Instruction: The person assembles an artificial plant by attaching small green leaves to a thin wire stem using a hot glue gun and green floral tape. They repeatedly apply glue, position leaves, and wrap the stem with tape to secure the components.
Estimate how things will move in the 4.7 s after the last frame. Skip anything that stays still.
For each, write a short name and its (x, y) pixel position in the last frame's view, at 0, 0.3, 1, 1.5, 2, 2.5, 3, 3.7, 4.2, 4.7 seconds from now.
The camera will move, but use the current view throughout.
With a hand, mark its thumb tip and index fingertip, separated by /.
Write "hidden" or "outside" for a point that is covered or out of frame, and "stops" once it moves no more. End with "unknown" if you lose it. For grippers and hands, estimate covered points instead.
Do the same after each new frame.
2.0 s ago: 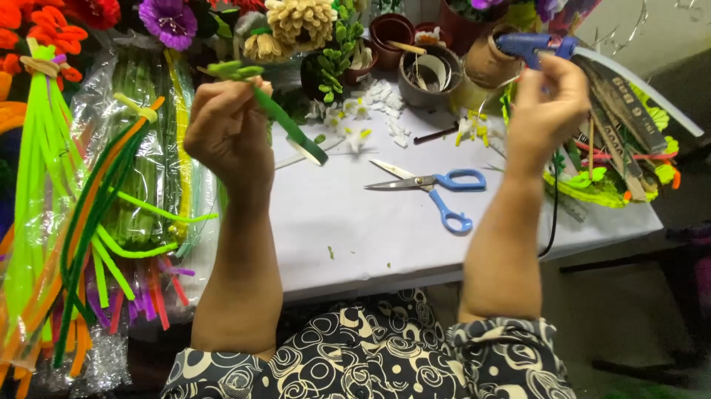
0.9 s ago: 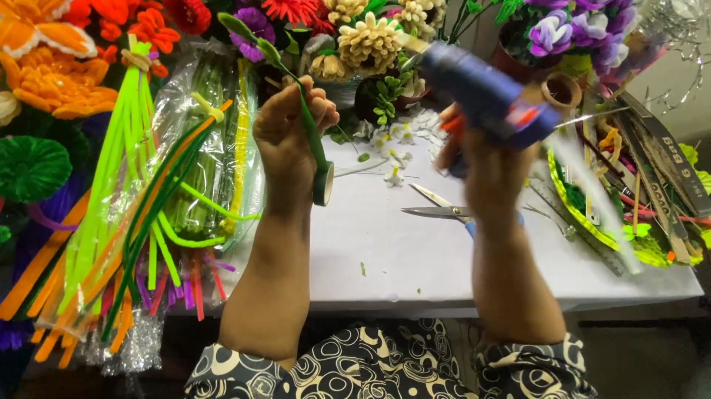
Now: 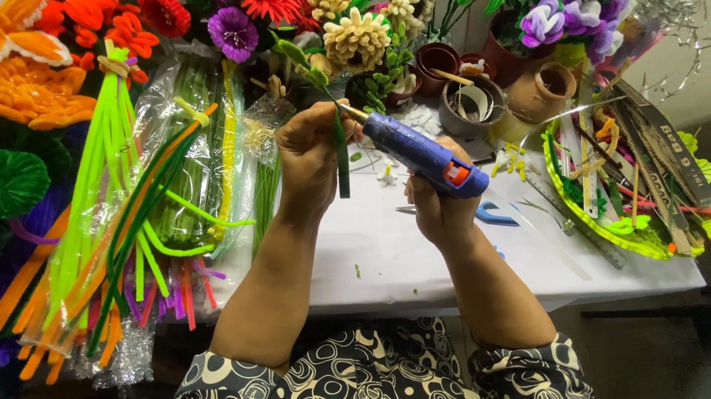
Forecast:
blue hot glue gun: (424, 157) (425, 155) (426, 155) (425, 156) (420, 157) (421, 158) (430, 156) (610, 70) (591, 96) (584, 100)
wire stem with green leaves: (330, 96) (335, 98) (338, 98) (332, 97) (330, 96) (325, 94) (327, 93) (308, 89) (326, 96) (318, 90)
left hand: (351, 125)/(341, 108) (353, 127)/(343, 111) (353, 129)/(345, 112) (350, 125)/(342, 110) (351, 123)/(341, 107) (345, 122)/(334, 106) (349, 123)/(339, 102) (331, 115)/(323, 106) (343, 121)/(337, 112) (331, 115)/(326, 107)
right hand: (415, 177)/(417, 164) (413, 176)/(418, 165) (412, 177)/(420, 166) (414, 178)/(420, 166) (412, 178)/(419, 165) (414, 178)/(422, 165) (414, 177)/(418, 174) (590, 89)/(592, 88) (580, 104)/(580, 111) unknown

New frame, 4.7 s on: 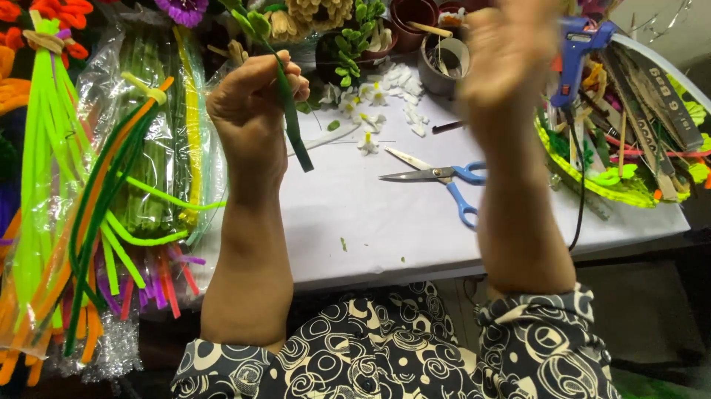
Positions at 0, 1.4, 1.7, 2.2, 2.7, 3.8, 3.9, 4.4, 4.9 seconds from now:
wire stem with green leaves: (271, 49) (229, 37) (268, 39) (335, 66) (339, 66) (342, 58) stops
green floral tape roll: (301, 152) (275, 152) (295, 151) (344, 157) (343, 155) (340, 145) (342, 149) (338, 150) (343, 157)
small fuzzy green leaf: hidden hidden (345, 58) (357, 67) stops
left hand: (290, 77)/(281, 68) (259, 67)/(245, 48) (289, 74)/(282, 58) (347, 90)/(343, 74) (350, 91)/(346, 76) (347, 86)/(343, 71) (347, 85)/(343, 71) (346, 85)/(342, 70) (350, 85)/(347, 73)

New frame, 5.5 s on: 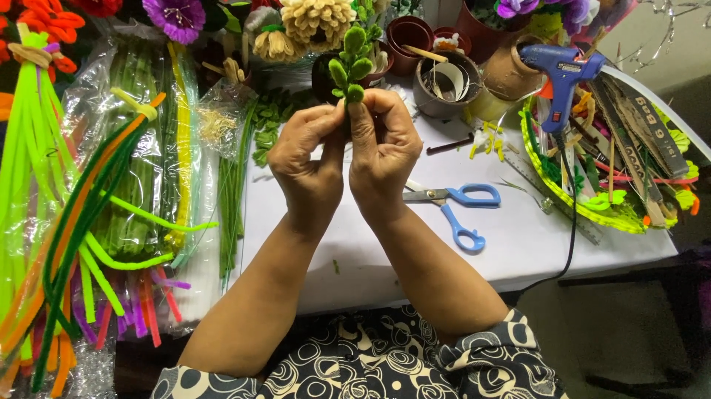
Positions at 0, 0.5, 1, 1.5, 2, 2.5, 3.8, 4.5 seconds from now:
wire stem with green leaves: (348, 89) (346, 89) (319, 86) (310, 84) (321, 93) (329, 89) (340, 89) (338, 91)
green floral tape roll: hidden hidden hidden (322, 162) (322, 174) (340, 173) (358, 169) (358, 160)
small fuzzy green leaf: (354, 93) (352, 91) (328, 82) (319, 79) (328, 73) (338, 85) (346, 86) (345, 91)
left hand: (345, 113)/(347, 108) (343, 113)/(346, 107) (316, 101)/(315, 91) (304, 99)/(305, 87) (310, 101)/(317, 92) (319, 99)/(323, 92) (336, 109)/(335, 94) (340, 114)/(335, 102)
right hand: (347, 101)/(336, 93) (351, 99)/(336, 85) (333, 112)/(325, 92) (314, 120)/(307, 95) (331, 114)/(310, 106) (331, 109)/(333, 98) (344, 99)/(341, 101) (335, 105)/(339, 92)

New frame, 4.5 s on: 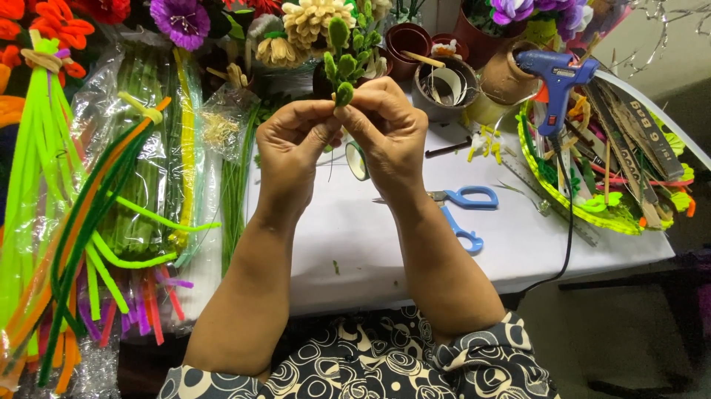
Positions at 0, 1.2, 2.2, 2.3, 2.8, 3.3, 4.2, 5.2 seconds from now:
wire stem with green leaves: (338, 94) (323, 101) (308, 104) (312, 105) (314, 113) (316, 131) (317, 137) (314, 116)
green floral tape roll: (357, 161) hidden hidden hidden (358, 173) (354, 192) (349, 193) (364, 200)
small fuzzy green leaf: (344, 94) (328, 85) (316, 97) (320, 98) (321, 112) (322, 132) (323, 138) (318, 110)
left hand: (340, 116)/(335, 105) (320, 108)/(289, 76) (320, 103)/(317, 110) (322, 103)/(319, 110) (332, 122)/(325, 123) (338, 144)/(331, 138) (321, 138)/(311, 69) (322, 128)/(283, 50)
right hand: (335, 107)/(338, 95) (331, 113)/(331, 121) (325, 127)/(326, 128) (325, 126)/(326, 129) (324, 128)/(324, 131) (328, 151)/(330, 154) (329, 149)/(330, 155) (323, 140)/(327, 144)

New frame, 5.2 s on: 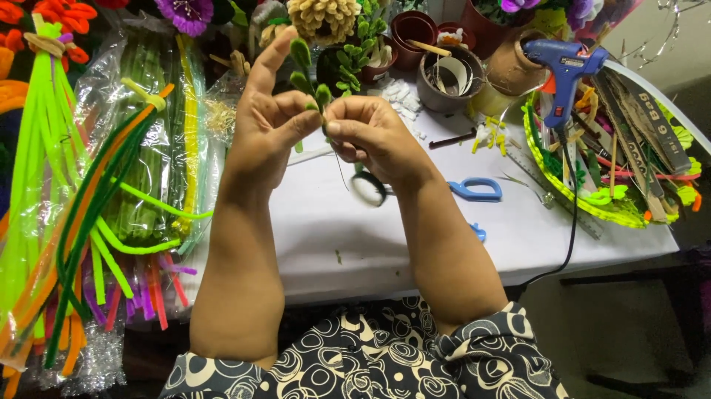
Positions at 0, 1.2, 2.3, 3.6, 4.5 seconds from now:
wire stem with green leaves: (318, 102) (315, 104) (318, 83) (310, 89) (318, 89)
green floral tape roll: (368, 188) (358, 152) hidden (347, 172) (333, 189)
small fuzzy green leaf: (322, 95) (321, 103) (315, 90) (312, 88) (311, 84)
left hand: (326, 114)/(287, 34) (321, 111)/(267, 22) (331, 99)/(253, 29) (328, 101)/(268, 48) (327, 102)/(281, 54)
right hand: (326, 126)/(331, 131) (324, 124)/(326, 127) (329, 104)/(333, 114) (318, 105)/(326, 114) (320, 105)/(329, 118)

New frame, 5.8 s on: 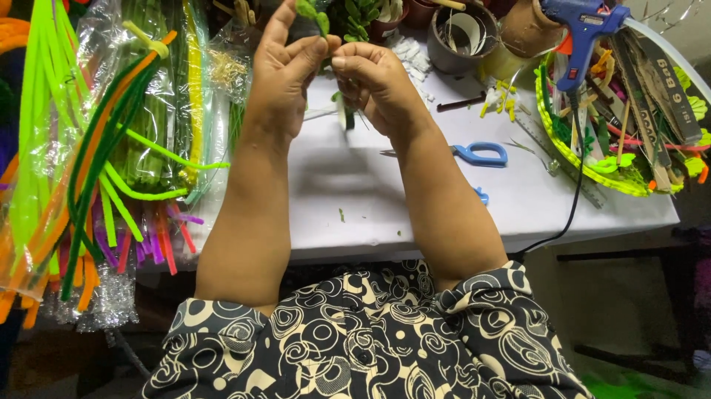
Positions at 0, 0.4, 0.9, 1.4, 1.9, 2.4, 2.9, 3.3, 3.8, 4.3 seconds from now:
wire stem with green leaves: (324, 33) (317, 37) (319, 33) (317, 35) (317, 21) (317, 23) (310, 28) (317, 24) outside (365, 37)
green floral tape roll: (344, 112) (348, 98) (339, 114) (344, 130) (341, 126) (338, 129) (348, 134) (339, 98) (354, 89) hidden
small fuzzy green leaf: (322, 23) (307, 29) hidden hidden hidden (310, 21) (305, 27) hidden hidden hidden
left hand: (326, 43)/outside (326, 46)/outside (324, 44)/(303, 3) (325, 42)/outside (320, 37)/outside (328, 41)/outside (331, 45)/outside (328, 42)/outside (359, 22)/outside (376, 58)/outside
right hand: (332, 61)/(341, 68) (329, 66)/(334, 73) (332, 65)/(338, 72) (333, 64)/(343, 74) (333, 59)/(345, 70) (332, 63)/(341, 70) (334, 66)/(336, 70) (334, 64)/(337, 69) (356, 49)/(358, 52) (369, 61)/(368, 69)

